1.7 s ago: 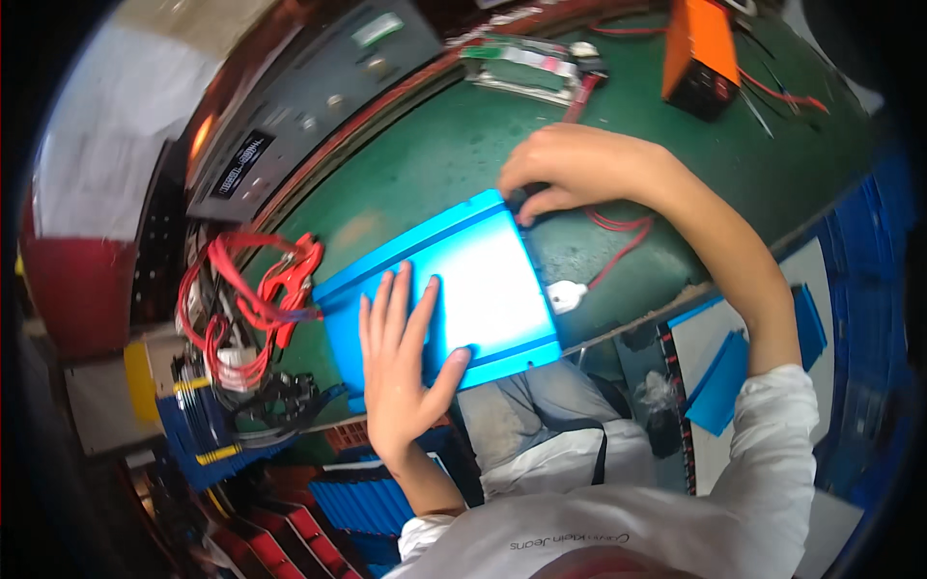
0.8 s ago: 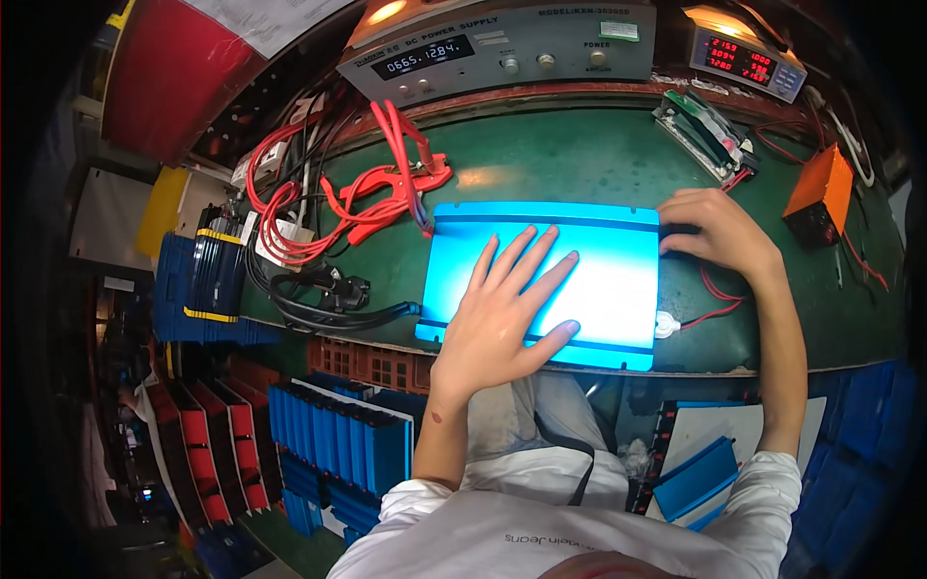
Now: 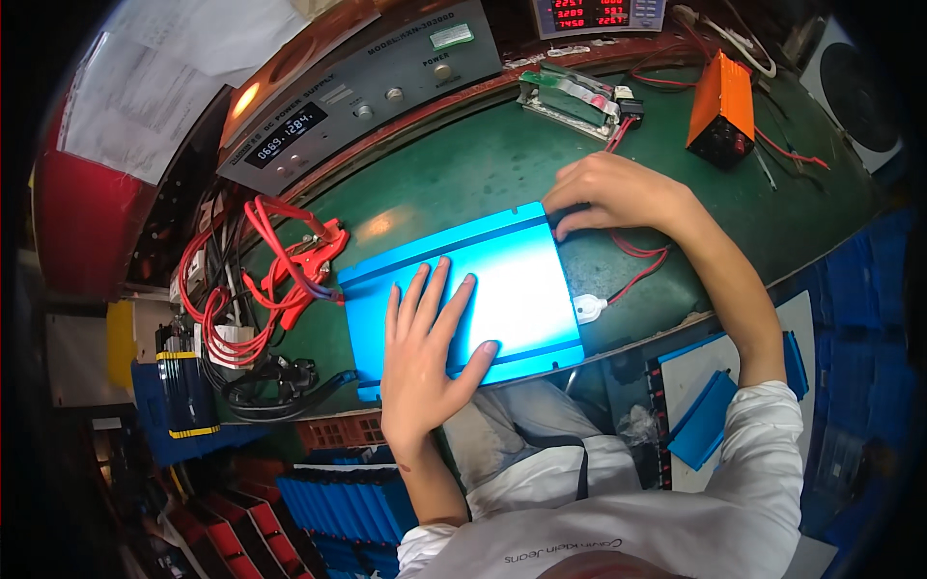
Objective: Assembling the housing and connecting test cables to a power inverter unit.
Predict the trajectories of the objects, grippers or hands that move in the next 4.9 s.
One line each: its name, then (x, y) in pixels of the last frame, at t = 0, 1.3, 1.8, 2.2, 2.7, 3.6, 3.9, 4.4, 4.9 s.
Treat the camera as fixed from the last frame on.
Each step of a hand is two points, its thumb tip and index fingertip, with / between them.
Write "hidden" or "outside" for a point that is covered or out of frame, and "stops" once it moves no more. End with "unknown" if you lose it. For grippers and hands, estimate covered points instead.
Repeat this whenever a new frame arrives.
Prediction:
white plug with red wire: (588, 307) (588, 307) (587, 307) (584, 304) (593, 249) (576, 261) stops
right hand: (566, 238)/(551, 217) (595, 293)/(598, 259) (602, 323)/(600, 284) (590, 327)/(600, 290) (592, 261)/(601, 238) (592, 281)/(577, 245) (588, 276)/(573, 247) (582, 281)/(576, 243) (558, 231)/(527, 203)

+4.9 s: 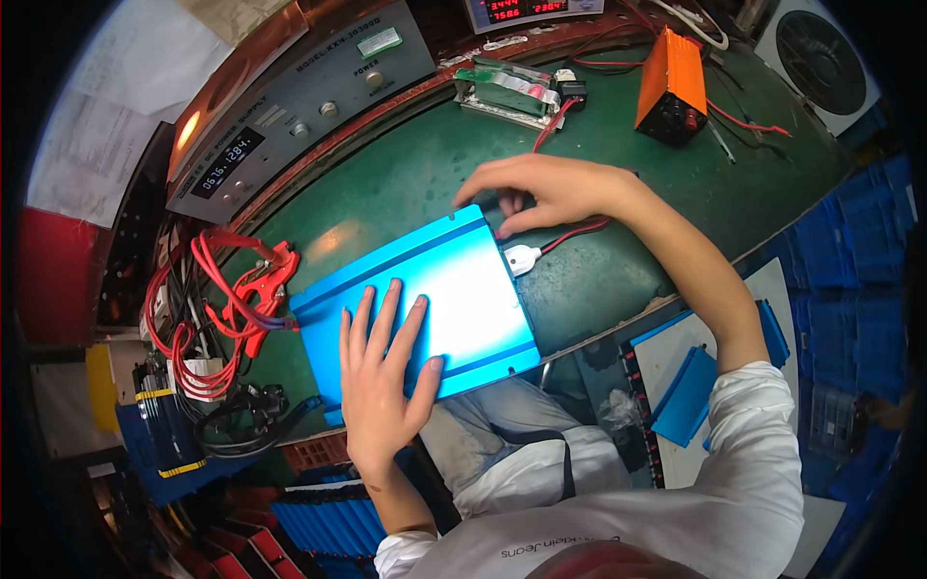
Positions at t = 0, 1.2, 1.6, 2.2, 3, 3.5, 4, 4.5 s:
blue power inverter: (417, 311) (417, 311) (417, 311) (417, 311) (417, 311) (417, 311) (417, 311) (408, 328)
white plug with red wire: (520, 259) (520, 259) (520, 259) (520, 259) (520, 259) (526, 258) (537, 246) (566, 189)
right hand: (506, 231)/(471, 206) (507, 239)/(472, 223) (505, 239)/(470, 221) (507, 239)/(474, 222) (502, 238)/(473, 221) (540, 281)/(533, 242) (547, 255)/(534, 226) (597, 191)/(577, 155)

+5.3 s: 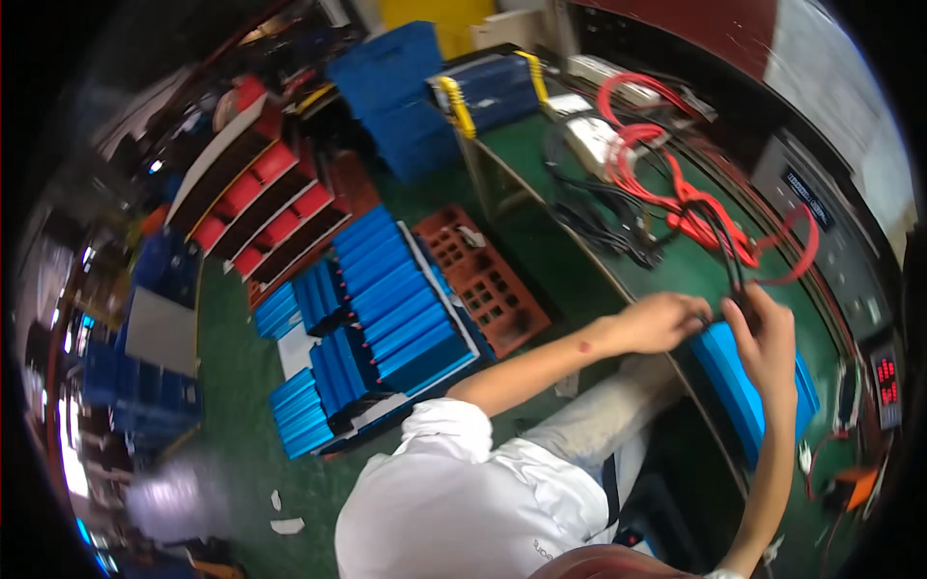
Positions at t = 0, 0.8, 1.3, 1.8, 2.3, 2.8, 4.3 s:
blue power inverter: (753, 379) (753, 379) (753, 379) (753, 379) (753, 379) (772, 371) (759, 380)
black test cable with clamp: (695, 232) (699, 215) (665, 227) (653, 239) (636, 242) stops
left hand: (697, 328)/(707, 317) (679, 289)/(671, 301) (610, 211)/(603, 214) (603, 202)/(596, 215) (605, 255)/(603, 254) (724, 316)/(733, 304) (748, 290)/(733, 301)
right hand: (728, 304)/(739, 306) (735, 272)/(742, 275) (694, 283)/(697, 286) (671, 285)/(673, 281) (722, 369)/(741, 344) (748, 412)/(766, 404) (791, 262)/(786, 270)

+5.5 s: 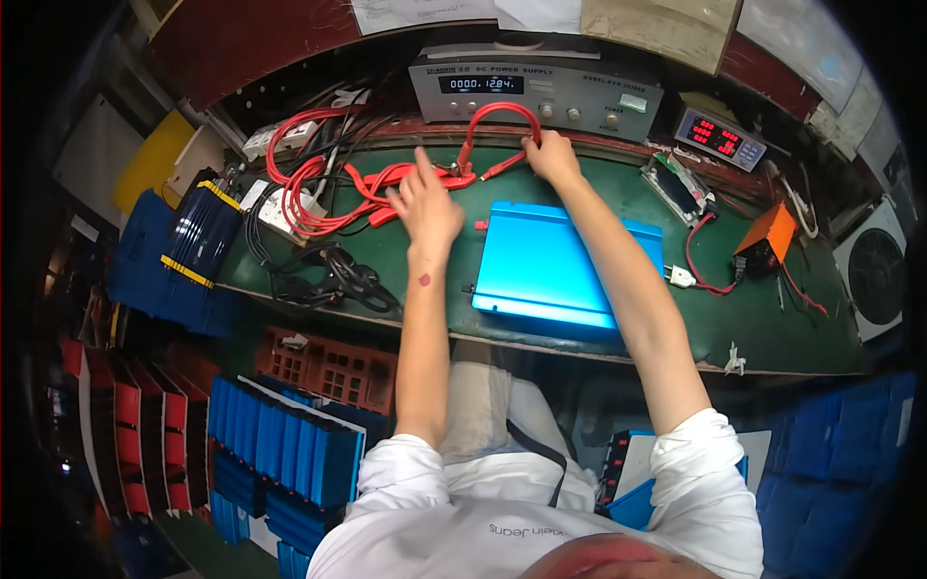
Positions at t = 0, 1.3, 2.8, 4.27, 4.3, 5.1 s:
blue power inverter: (565, 269) (565, 269) (554, 292) (635, 453) (630, 447) (621, 435)
red test cable with clamp: (456, 166) (464, 181) (451, 190) stops
left hand: (445, 198)/(421, 147) (431, 210)/(422, 183) (424, 171)/(394, 154) (621, 459)/(629, 426) (619, 456)/(626, 422) (617, 437)/(609, 404)
right hand: (522, 137)/(530, 142) (504, 174)/(509, 180) (579, 271)/(589, 244) (661, 470)/(648, 472) (660, 465)/(646, 466) (643, 526)/(649, 533)

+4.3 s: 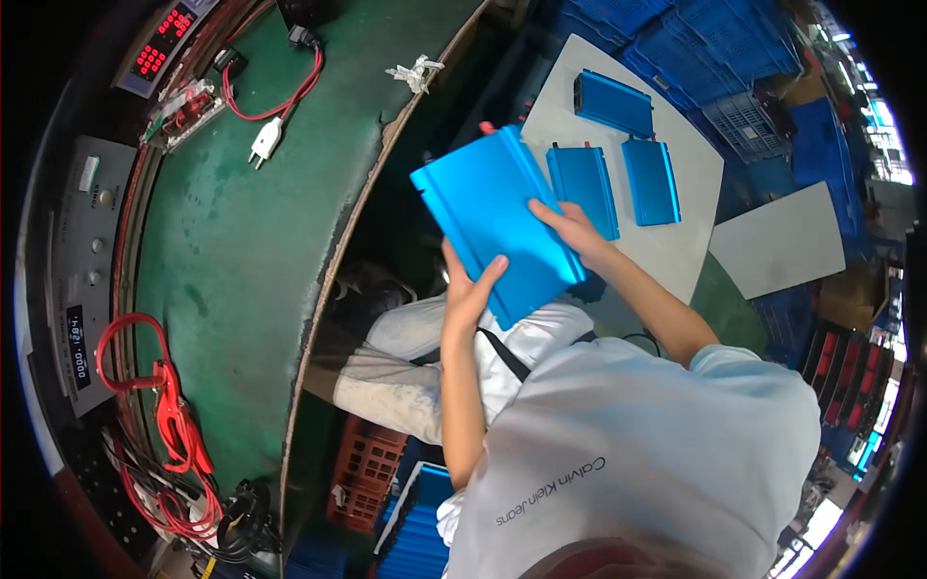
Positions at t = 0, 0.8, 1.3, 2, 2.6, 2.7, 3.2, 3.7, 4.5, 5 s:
blue power inverter: (498, 224) (487, 216) (536, 212) (555, 190) (543, 208) stops
blue power inverter: (584, 190) (592, 196) (611, 214) (622, 215) (631, 167) (650, 167) (317, 278) (235, 317) (226, 317) (226, 317)
red test cable with clamp: (167, 400) (167, 400) (167, 400) (167, 400) (167, 400) (167, 400) (167, 400) (167, 400) (173, 382) (165, 376)
left hand: (495, 258)/(461, 227) (486, 225)/(446, 221) (553, 217)/(504, 207) (543, 214)/(530, 200) (501, 250)/(503, 231) (487, 288)/(488, 265) (475, 297)/(414, 264) (316, 324)/(314, 307) (229, 408)/(208, 403) (222, 393)/(214, 381)
right hand: (534, 202)/(531, 209) (610, 209)/(622, 205) (627, 234)/(637, 231) (638, 236)/(647, 228) (635, 177)/(651, 168) (666, 170)/(682, 156) (330, 216)/(299, 164) (188, 308)/(188, 282) (152, 300)/(162, 282) (131, 256)/(142, 233)

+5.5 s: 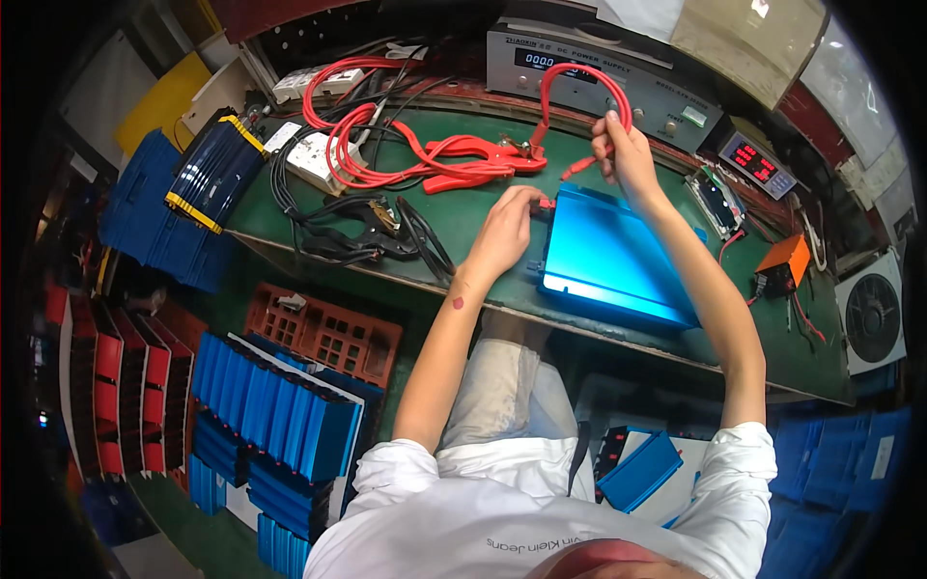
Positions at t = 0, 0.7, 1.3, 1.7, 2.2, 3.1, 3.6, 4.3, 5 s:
red test cable with clamp: (521, 152) (524, 151) (524, 154) (518, 156) (475, 141) (519, 159) (507, 161) (515, 163) (515, 160)
left hand: (529, 208)/(540, 198) (525, 213)/(538, 197) (531, 207)/(536, 198) (522, 202)/(527, 185) (504, 186)/(502, 175) (529, 201)/(535, 191) (532, 201)/(534, 192) (539, 201)/(536, 199) (539, 204)/(539, 193)
right hand: (612, 113)/(596, 133) (561, 147)/(563, 160) (544, 152)/(545, 160) (539, 154)/(539, 161) (511, 145)/(521, 153) (542, 156)/(547, 167) (542, 152)/(548, 165) (549, 153)/(559, 170) (547, 159)/(553, 173)

